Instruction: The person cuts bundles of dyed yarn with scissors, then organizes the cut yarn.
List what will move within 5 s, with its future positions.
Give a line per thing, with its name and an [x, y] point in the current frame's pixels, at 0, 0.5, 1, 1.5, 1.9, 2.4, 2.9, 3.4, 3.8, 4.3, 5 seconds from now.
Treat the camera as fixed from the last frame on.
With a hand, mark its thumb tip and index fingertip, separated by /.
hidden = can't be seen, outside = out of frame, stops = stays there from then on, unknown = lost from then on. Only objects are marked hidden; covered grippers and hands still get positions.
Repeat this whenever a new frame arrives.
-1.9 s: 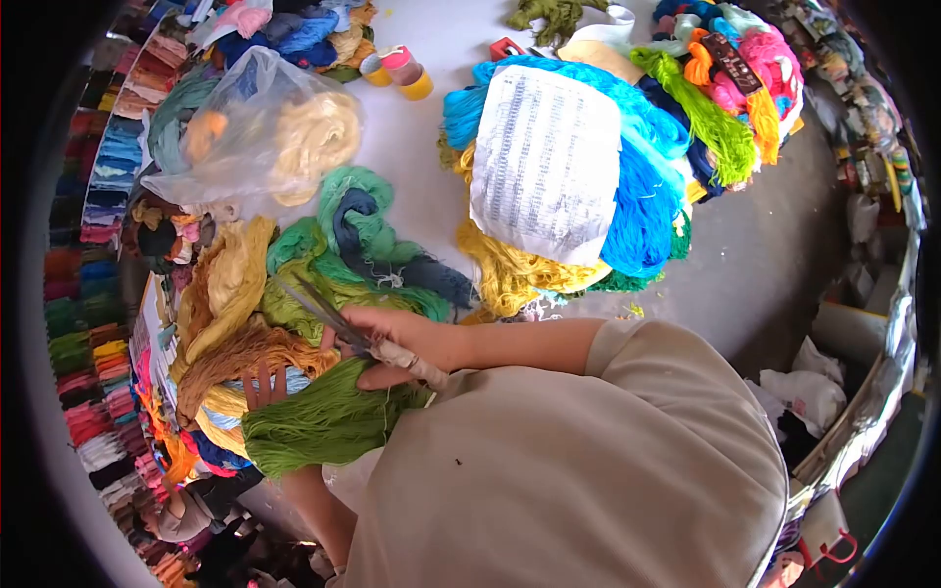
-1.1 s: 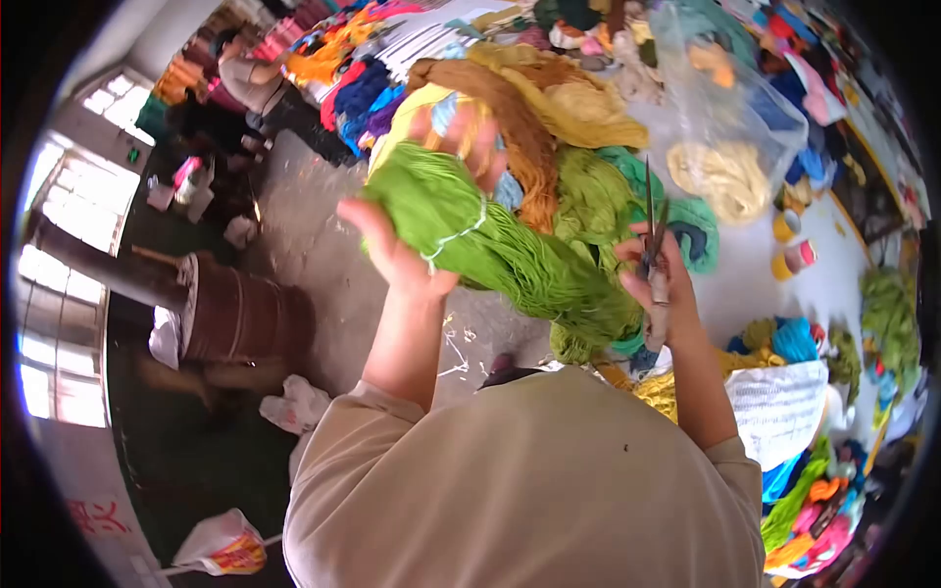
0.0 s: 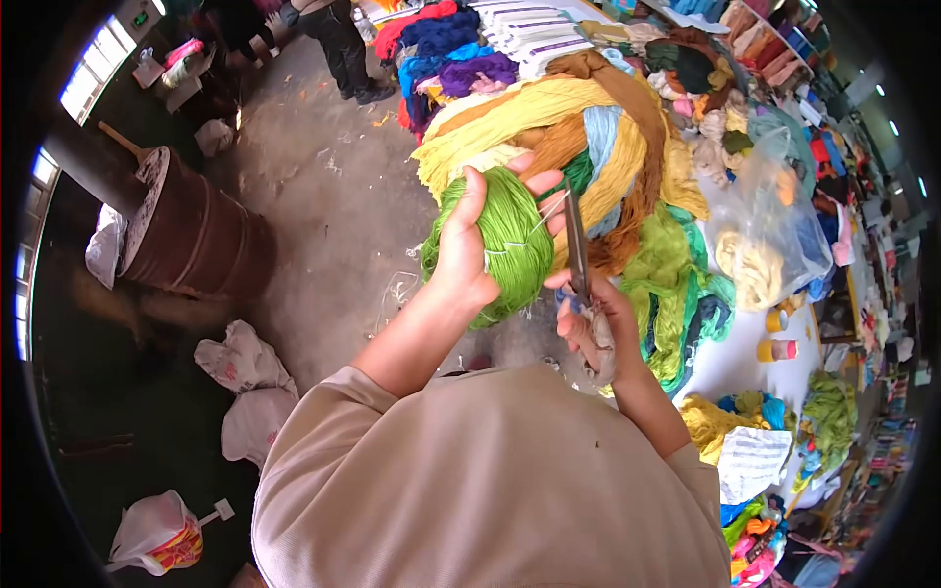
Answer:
green yarn skein: [500, 243] [476, 255] [505, 258] [546, 278] [489, 244] [526, 263] [501, 256] [483, 240] [511, 268] [483, 253] [546, 278]
large scissors with wrapped handle: [582, 279] [533, 285] [639, 343] [696, 334] [682, 334] [634, 298] [597, 314] [564, 309] [596, 300] [699, 393] [711, 346]
white tie string: [526, 235] [484, 276] [573, 340] [625, 316] [548, 297] hidden hidden hidden hidden hidden hidden
white tie string: hidden hidden hidden hidden hidden [470, 219] [493, 251] [502, 257] [518, 272] hidden hidden
left hand: [460, 164]/[528, 158] [458, 184]/[502, 174] [491, 202]/[517, 177] [568, 256]/[593, 221] [499, 197]/[505, 179] [569, 328]/[599, 239] [429, 178]/[540, 172] [439, 182]/[546, 182] [477, 196]/[557, 203] [458, 184]/[506, 170] [517, 301]/[533, 214]
right hand: [548, 321]/[552, 285] [514, 289]/[505, 252] [593, 365]/[599, 335] [651, 315]/[675, 293] [667, 324]/[659, 311] [576, 324]/[623, 256] [606, 304]/[569, 304] [563, 326]/[542, 313] [558, 309]/[564, 272] [673, 419]/[679, 389] [655, 359]/[700, 299]

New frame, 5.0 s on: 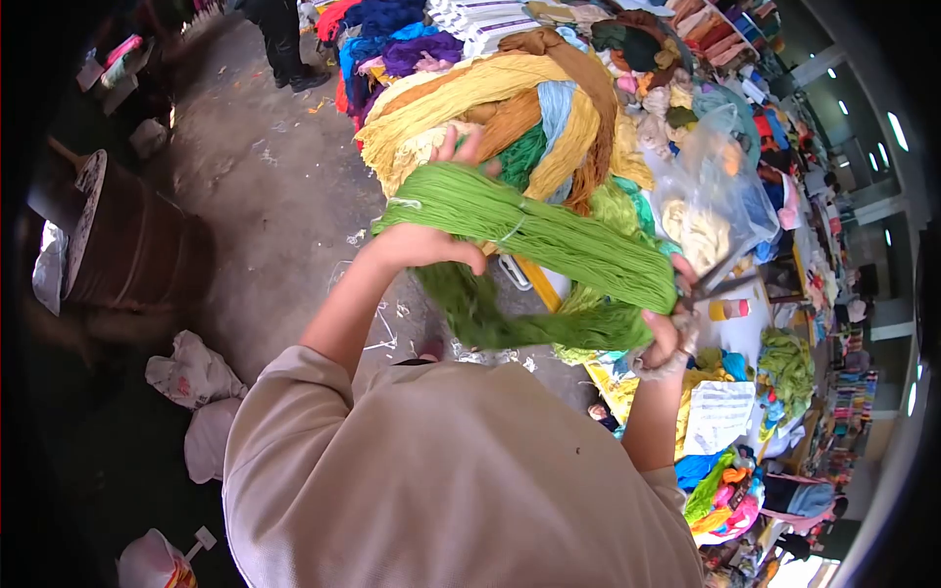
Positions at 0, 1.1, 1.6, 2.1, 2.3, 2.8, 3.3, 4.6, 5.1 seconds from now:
green yarn skein: [529, 243] [500, 246] [507, 262] [525, 233] [538, 245] [506, 226] [492, 215] [499, 215] [537, 233]
large scissors with wrapped handle: [694, 297] [567, 303] [648, 320] [645, 323] [636, 294] [628, 296] [559, 297] [665, 294] [660, 323]
white tie string: [513, 226] [507, 256] [551, 288] hidden hidden hidden hidden hidden hidden
knotted white tie string: hidden hidden hidden [508, 237] [515, 233] [483, 221] [488, 231] [548, 269] hidden
left hand: [499, 269]/[512, 180] [445, 169]/[544, 176] [471, 176]/[527, 183] [609, 305]/[625, 227] [594, 320]/[623, 232] [403, 162]/[517, 128] [432, 148]/[548, 147] [448, 153]/[529, 160] [604, 297]/[627, 212]
right hand: [644, 313]/[677, 255] [542, 323]/[537, 296] [600, 335]/[620, 297] [593, 342]/[638, 282] [586, 311]/[644, 241] [601, 317]/[618, 269] [565, 298]/[537, 298] [624, 315]/[641, 278] [606, 336]/[655, 284]

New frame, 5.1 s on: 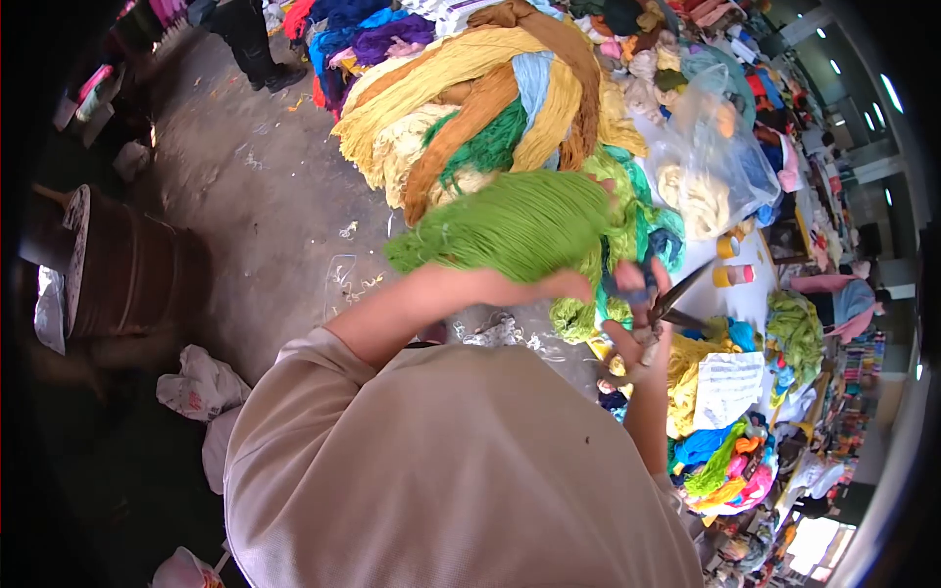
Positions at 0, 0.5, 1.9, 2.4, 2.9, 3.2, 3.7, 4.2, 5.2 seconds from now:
green yarn skein: [507, 228] [555, 234] [513, 245] [470, 200] [497, 208] [525, 170] [540, 201] [519, 229] [454, 219]
large scissors with wrapped handle: [657, 309] [739, 286] [569, 263] [620, 351] [647, 265] [529, 266] [551, 258] [537, 274] [552, 259]
left hand: [587, 294]/[609, 195] [501, 232]/[506, 161] [480, 164]/[559, 182] [437, 145]/[513, 151] [475, 109]/[500, 119] [510, 107]/[524, 113] [513, 123]/[539, 170] [493, 167]/[517, 210] [421, 140]/[457, 173]
right hand: [599, 326]/[649, 266] [691, 301]/[724, 237] [546, 280]/[548, 235] [604, 363]/[605, 342] [627, 263]/[622, 248] [560, 265]/[503, 262] [537, 285]/[526, 283] [539, 278]/[508, 287] [569, 251]/[525, 259]

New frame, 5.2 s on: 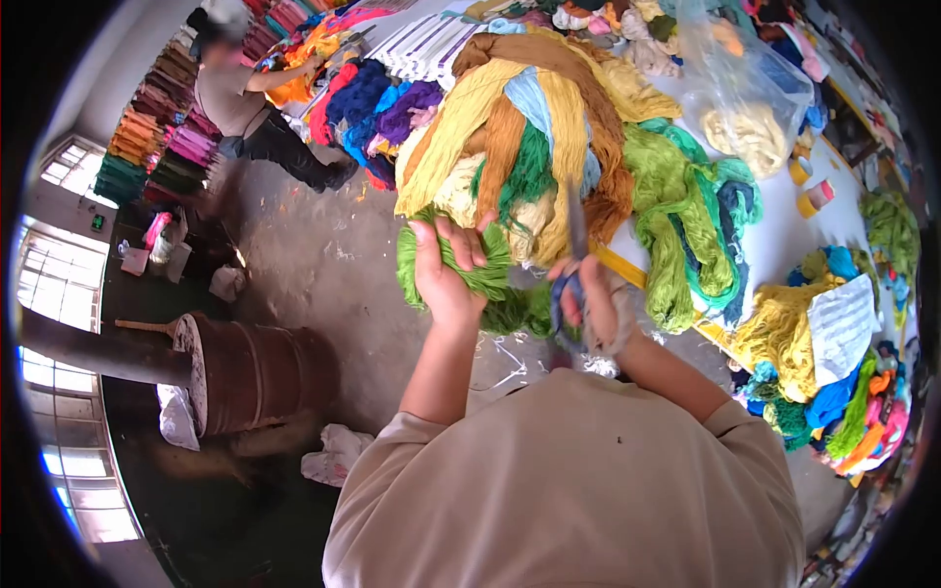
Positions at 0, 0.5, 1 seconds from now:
green yarn skein: [468, 272] [528, 261] [464, 255]
large scissors with wrapped handle: [576, 272] [632, 242] [590, 291]
left hand: [415, 222]/[456, 235] [579, 312]/[569, 208] [391, 223]/[454, 172]
right hand: [586, 259]/[556, 280] [593, 323]/[596, 210] [594, 287]/[570, 289]

